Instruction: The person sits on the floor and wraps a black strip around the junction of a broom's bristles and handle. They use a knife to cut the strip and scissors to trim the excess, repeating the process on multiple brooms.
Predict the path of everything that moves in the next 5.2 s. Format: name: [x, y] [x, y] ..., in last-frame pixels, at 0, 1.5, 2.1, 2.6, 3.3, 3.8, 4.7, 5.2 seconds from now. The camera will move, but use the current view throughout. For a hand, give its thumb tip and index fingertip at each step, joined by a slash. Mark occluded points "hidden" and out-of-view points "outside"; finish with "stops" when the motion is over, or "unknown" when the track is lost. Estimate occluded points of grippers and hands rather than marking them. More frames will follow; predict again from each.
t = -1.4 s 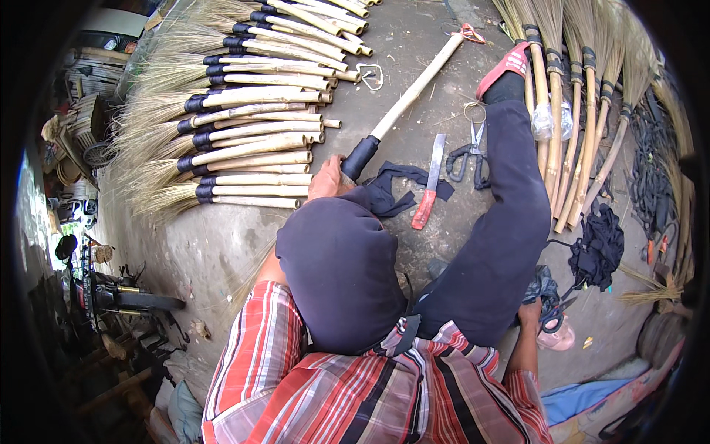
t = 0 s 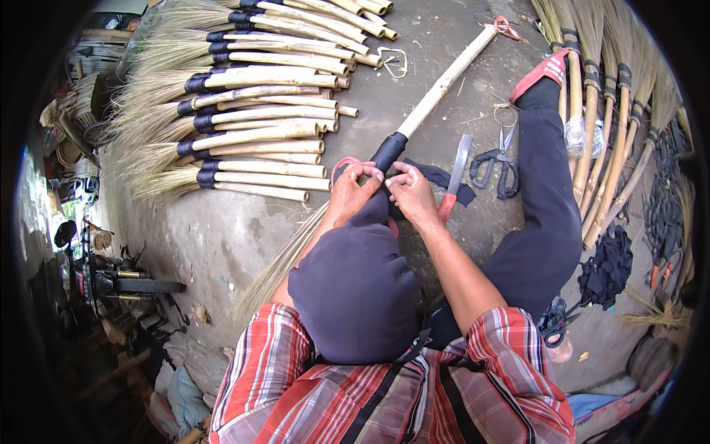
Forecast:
straw broom with pale bamboo handle and black wrap: [388, 152] [370, 148] [373, 145] [358, 159] [354, 160] [363, 153] [168, 189] [174, 109]
knife with red handle: [455, 181] [388, 158] [382, 170] [361, 137] [382, 142] [397, 179] [427, 195] [427, 195]
left hand: [377, 177]/[374, 175] [372, 163]/[367, 158] [371, 160]/[367, 157] [379, 178]/[361, 159] [381, 177]/[364, 161] [378, 175]/[363, 163] [156, 195]/[151, 145] [486, 271]/[511, 217]
right hand: [390, 180]/[398, 165] [388, 190]/[404, 193] [388, 189]/[405, 190] [376, 175]/[394, 170] [397, 182]/[416, 177] [407, 201]/[423, 196] [458, 167]/[468, 154] [411, 189]/[423, 181]

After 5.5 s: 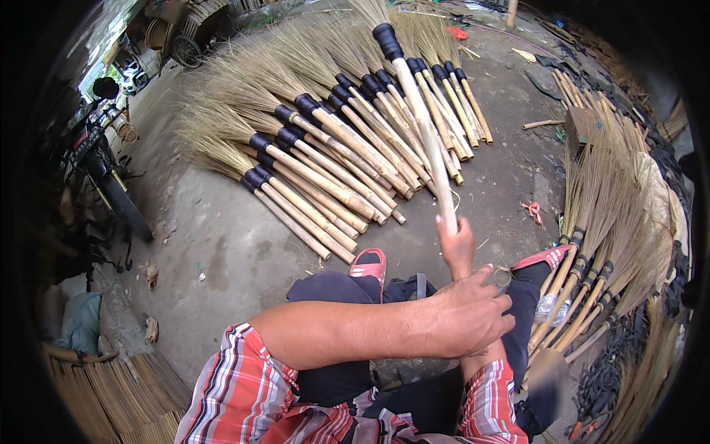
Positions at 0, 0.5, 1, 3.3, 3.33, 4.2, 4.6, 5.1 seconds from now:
straw broom with pale bamboo handle and black wrap: [388, 42] [422, 71] hidden hidden hidden hidden hidden hidden
straw broom with curved handle and grey binding: [614, 319] [614, 319] [610, 321] [383, 218] [390, 223] [410, 262] stops
black fabric strip: [404, 290] [404, 290] [404, 290] [404, 290] [404, 290] [476, 290] [491, 293] [523, 298]
left hand: [477, 345]/[495, 320] [458, 350]/[478, 321] [453, 364]/[489, 330] [353, 224]/[355, 194] [362, 233]/[362, 202] [391, 252]/[390, 238] [546, 241]/[543, 206] [561, 232]/[558, 226]
right hand: [439, 219]/[452, 221] [505, 259]/[512, 258] [536, 374]/[541, 380] [538, 330]/[550, 327] [524, 314]/[531, 310] [512, 272]/[513, 272] unknown

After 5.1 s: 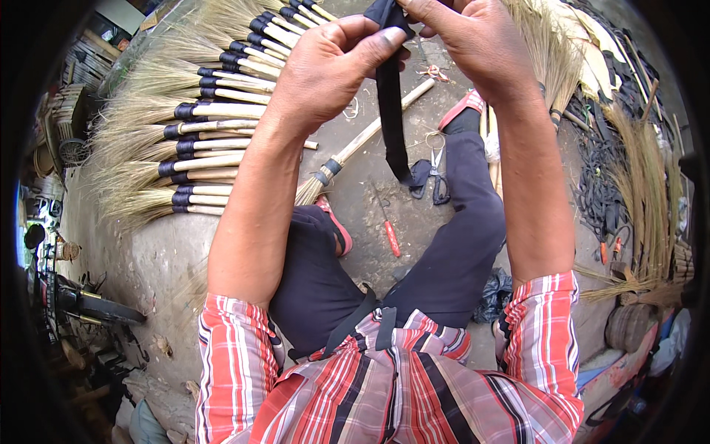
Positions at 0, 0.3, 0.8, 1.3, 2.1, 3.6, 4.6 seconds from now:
straw broom with curved handle and grey binding: [328, 171] [328, 171] [328, 171] [328, 171] [328, 171] [328, 171] [341, 185]
black fabric strip: [390, 105] [367, 100] [371, 86] [389, 86] [398, 106] [412, 56] [369, 184]
left hand: [398, 35]/[404, 37] [351, 18]/[357, 16] [347, 17]/[352, 13] [385, 36]/[386, 39] [405, 54]/[397, 67] outside [333, 208]/[322, 187]
right hand: outside [374, 55]/[367, 56] [393, 78]/[383, 77] [428, 48]/[425, 42] [421, 36]/[413, 31] outside [375, 170]/[371, 175]

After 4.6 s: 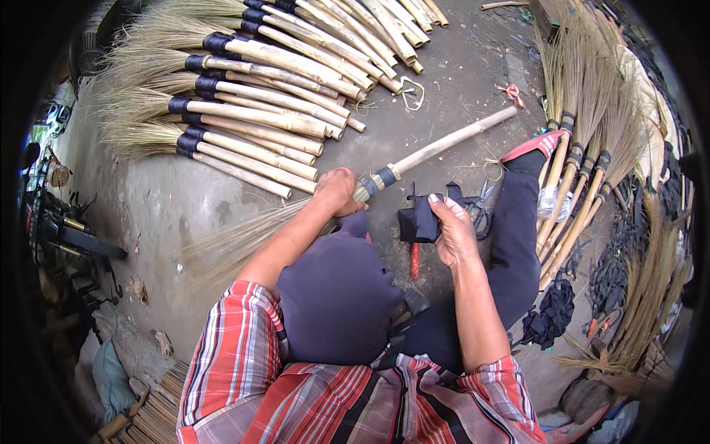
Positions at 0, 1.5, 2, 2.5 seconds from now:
straw broom with curved handle and grey binding: [377, 181] [379, 190] [389, 188] [390, 188]
black fabric strip: [426, 218] [388, 193] [396, 204] [397, 207]
left hand: [362, 205]/[355, 176] [368, 198]/[357, 175] [368, 180]/[365, 185] [378, 182]/[371, 189]
right hand: [432, 195]/[425, 198] [388, 171]/[380, 172] [396, 193]/[388, 196] [399, 199]/[394, 201]

